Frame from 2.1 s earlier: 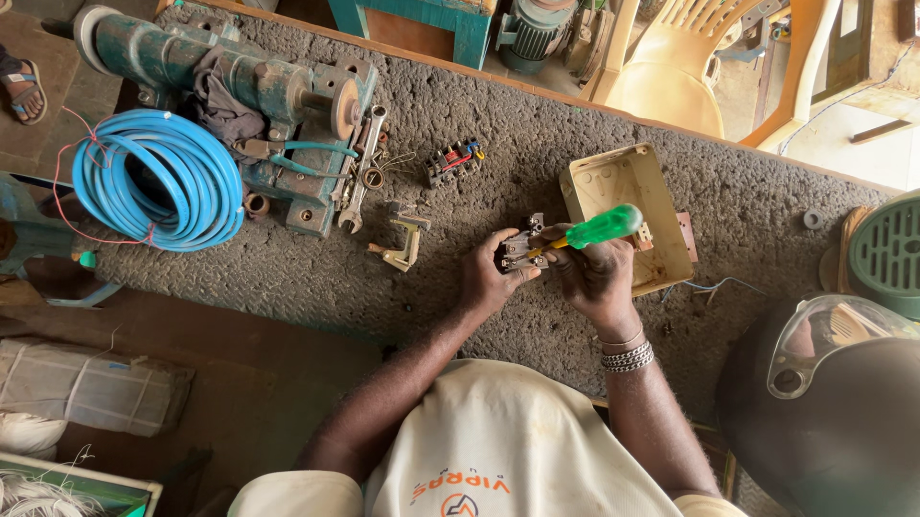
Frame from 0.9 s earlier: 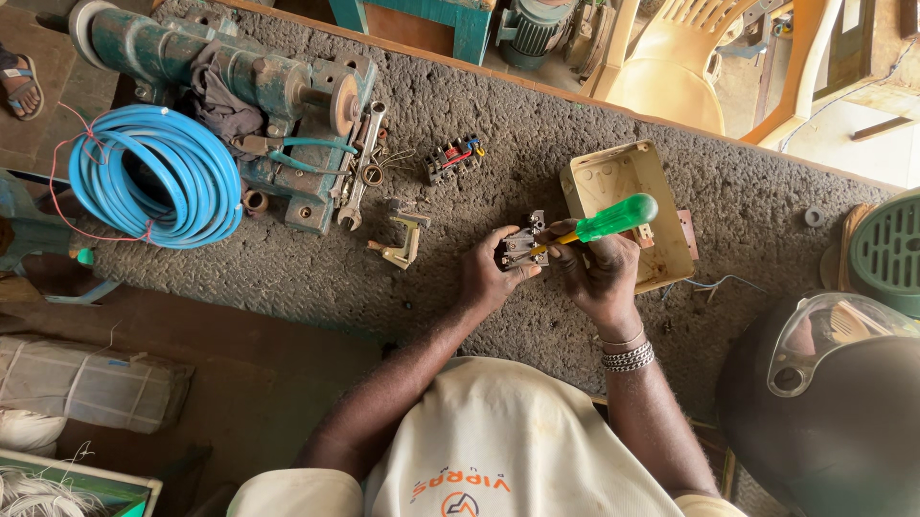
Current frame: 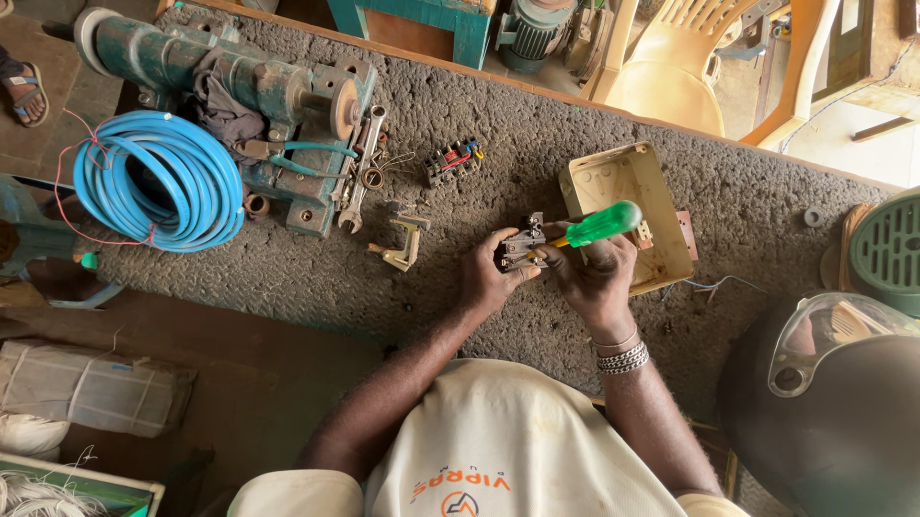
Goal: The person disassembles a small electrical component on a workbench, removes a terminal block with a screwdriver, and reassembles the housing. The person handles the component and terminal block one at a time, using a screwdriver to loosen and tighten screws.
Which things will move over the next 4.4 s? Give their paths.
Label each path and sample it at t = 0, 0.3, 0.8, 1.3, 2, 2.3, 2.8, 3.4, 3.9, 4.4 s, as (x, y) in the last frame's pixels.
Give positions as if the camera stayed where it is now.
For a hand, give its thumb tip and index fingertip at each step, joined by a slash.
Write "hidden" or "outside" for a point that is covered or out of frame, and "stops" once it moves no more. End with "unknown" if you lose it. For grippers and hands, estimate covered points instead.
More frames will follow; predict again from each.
green-handled screwdriver: (586, 231) (565, 231) (621, 237) (616, 254) (667, 259) (693, 269) (694, 276) (673, 238) (661, 236) (630, 237)
dark terminal block: (522, 247) (521, 248) (519, 246) (522, 249) (518, 248) (509, 241) (507, 240) (491, 235) (505, 261) (508, 263)
left hand: (537, 271)/(517, 232) (537, 270)/(518, 232) (530, 272)/(514, 234) (536, 271)/(520, 237) (531, 266)/(516, 241) (510, 260)/(504, 233) (508, 283)/(509, 246) (488, 232)/(485, 195) (523, 264)/(518, 234) (524, 268)/(521, 237)
right hand: (540, 245)/(550, 225) (548, 252)/(533, 234) (570, 246)/(579, 231) (567, 251)/(572, 241) (604, 250)/(614, 239) (634, 257)/(647, 245) (634, 262)/(650, 250) (623, 238)/(759, 221) (632, 230)/(779, 231) (606, 231)/(708, 226)

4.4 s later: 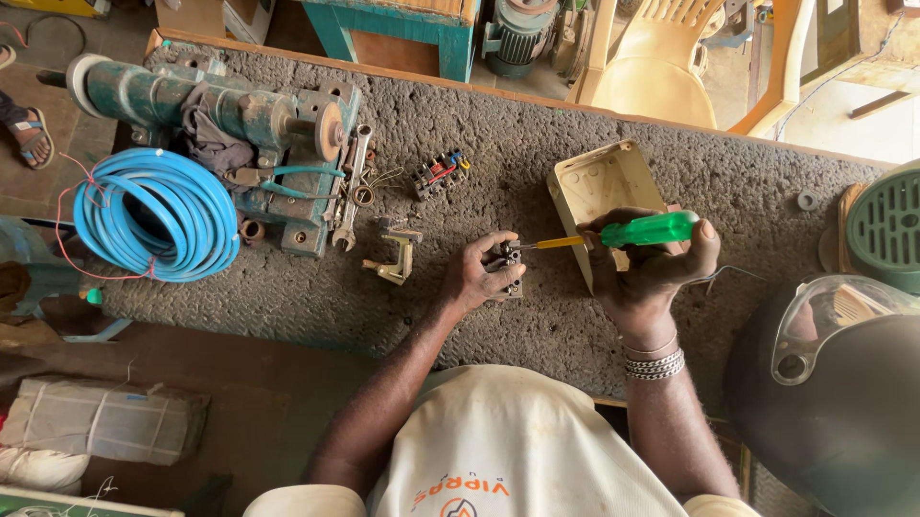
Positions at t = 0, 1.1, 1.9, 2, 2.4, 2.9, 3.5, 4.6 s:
green-handled screwdriver: (615, 236) (625, 237) (614, 215) (604, 221) (607, 243) (605, 251) (589, 211) (557, 177)
left hand: (521, 272)/(516, 242) (531, 283)/(517, 244) (514, 292)/(506, 244) (509, 293)/(507, 236) (531, 296)/(518, 239) (535, 301)/(520, 248) (535, 301)/(518, 246) (526, 291)/(511, 239)
right hand: (593, 230)/(687, 219) (676, 225)/(694, 208) (680, 167)/(639, 205) (677, 182)/(621, 209) (663, 245)/(624, 217) (665, 260)/(649, 234) (649, 176)/(627, 180) (561, 157)/(553, 147)

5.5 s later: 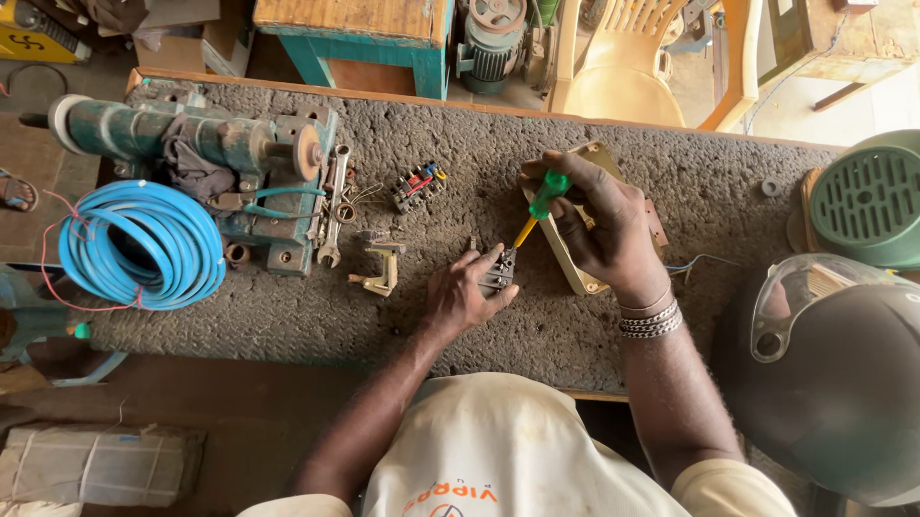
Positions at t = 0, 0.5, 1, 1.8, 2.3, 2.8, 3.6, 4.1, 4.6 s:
green-handled screwdriver: (540, 205) (535, 214) (547, 208) (552, 208) (545, 206) (568, 213) (560, 227) (561, 243) (557, 273)
left hand: (516, 292)/(493, 243) (537, 244)/(548, 229) (539, 226)/(525, 225) (536, 249)/(534, 238) (525, 241)/(520, 228) (536, 257)/(536, 245) (532, 267)/(533, 254) (539, 275)/(542, 262) (523, 302)/(524, 255)
right hand: (546, 204)/(550, 158) (542, 209)/(540, 174) (521, 236)/(523, 213) (522, 233)/(531, 213) (520, 234)/(532, 223) (533, 237)/(537, 220) (532, 252)/(534, 237) (597, 242)/(587, 213) (610, 280)/(577, 298)

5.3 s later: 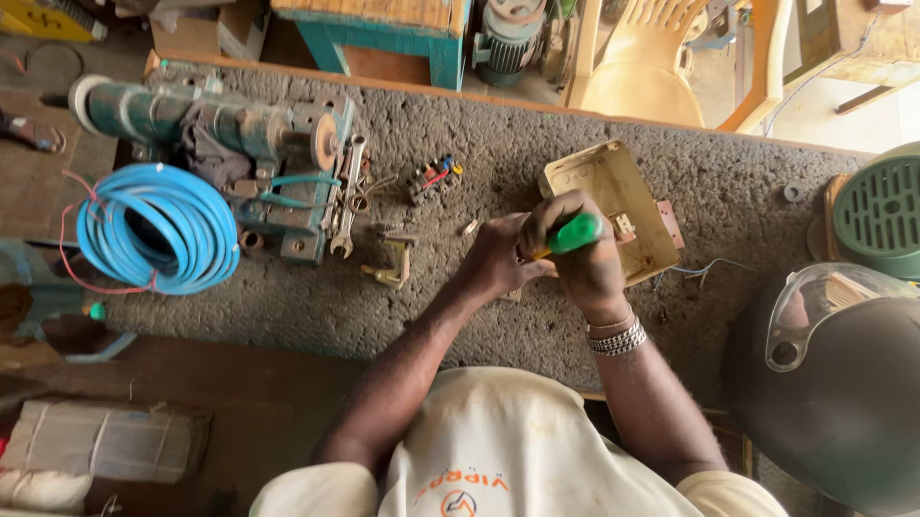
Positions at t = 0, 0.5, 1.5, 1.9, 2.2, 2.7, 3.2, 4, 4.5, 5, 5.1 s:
green-handled screwdriver: (563, 240) (560, 224) (558, 239) (557, 231) (574, 229) (572, 229) (577, 240) (574, 248) (575, 267) (569, 275) (564, 280)
left hand: (559, 273)/(534, 242) (545, 264)/(555, 249) (552, 264)/(534, 242) (544, 260)/(545, 235) (547, 265)/(552, 251) (541, 261)/(546, 245) (535, 264)/(546, 249) (539, 278)/(554, 262) (535, 282)/(550, 274) (536, 310)/(540, 271) (533, 302)/(540, 269)
right hand: (568, 215)/(547, 223) (549, 248)/(567, 200) (525, 257)/(533, 228) (541, 257)/(539, 224) (552, 247)/(544, 218) (549, 253)/(539, 219) (549, 256)/(542, 228) (550, 268)/(544, 236) (569, 277)/(608, 222) (610, 284)/(576, 283) (619, 295)/(589, 318)

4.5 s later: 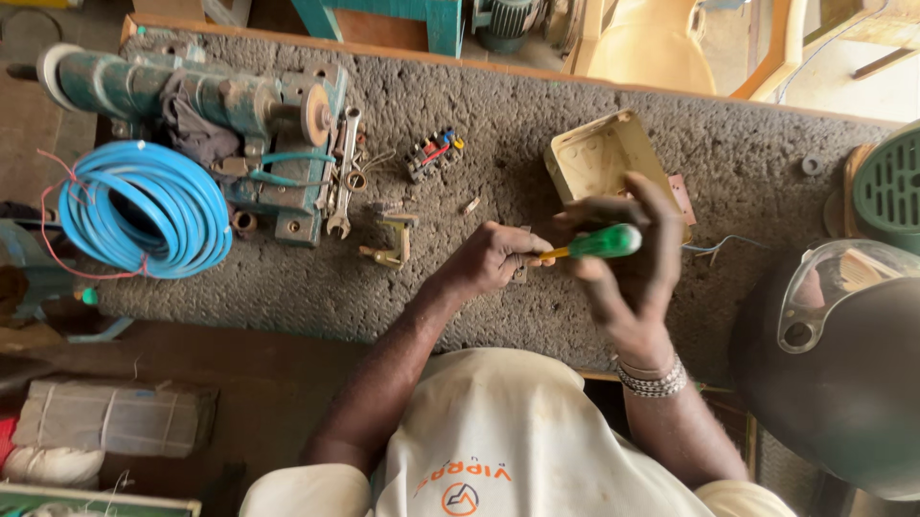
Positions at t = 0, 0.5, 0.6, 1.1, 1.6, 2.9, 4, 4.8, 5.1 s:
green-handled screwdriver: (584, 247) (577, 256) (572, 261) (566, 241) (576, 216) (549, 220) (575, 235) (552, 258) (542, 263)
left hand: (538, 260)/(554, 252) (539, 288)/(543, 248) (536, 280)/(543, 246) (551, 266)/(546, 240) (539, 255)/(550, 245) (543, 268)/(546, 242) (545, 277)/(546, 258) (545, 284)/(546, 273) (541, 288)/(535, 282)
right hand: (578, 258)/(619, 198) (622, 266)/(584, 263) (632, 277)/(598, 300) (624, 216)/(540, 245) (626, 207)/(543, 223) (525, 247)/(530, 233) (550, 257)/(541, 235) (577, 285)/(560, 245) (561, 267)/(538, 277)

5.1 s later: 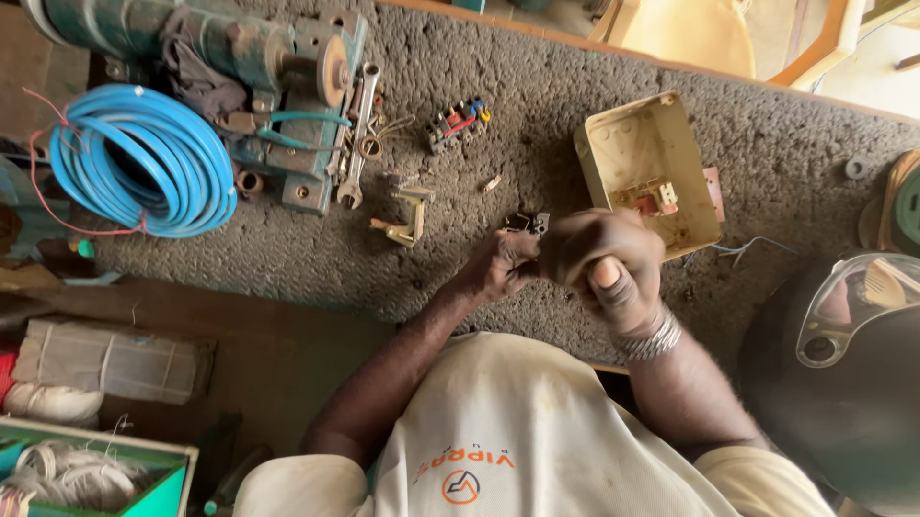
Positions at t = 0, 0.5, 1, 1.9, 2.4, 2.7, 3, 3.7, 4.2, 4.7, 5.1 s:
green-handled screwdriver: (575, 256) (600, 241) (596, 261) (569, 222) (595, 229) (584, 234) (586, 221) (620, 228) (561, 163) (524, 174) (524, 174)
dark terminal block: (528, 234) (532, 225) (529, 232) (530, 227) (531, 225) (529, 228) (527, 231) (527, 232) (515, 221) (510, 226) (521, 222)
left hand: (556, 272)/(550, 264) (552, 254)/(570, 243) (556, 268)/(567, 255) (566, 254)/(552, 237) (553, 262)/(567, 247) (565, 259)/(560, 230) (548, 265)/(557, 240) (521, 273)/(539, 200) (510, 248)/(520, 181) (496, 237)/(528, 165) (523, 242)/(514, 158)
right hand: (599, 265)/(566, 269) (636, 238)/(605, 199) (635, 278)/(613, 246) (640, 226)/(551, 232) (556, 248)/(561, 197) (549, 265)/(539, 237) (553, 255)/(550, 215) (579, 247)/(565, 200) (557, 238)/(583, 183) (540, 195)/(503, 180) (566, 199)/(504, 189)

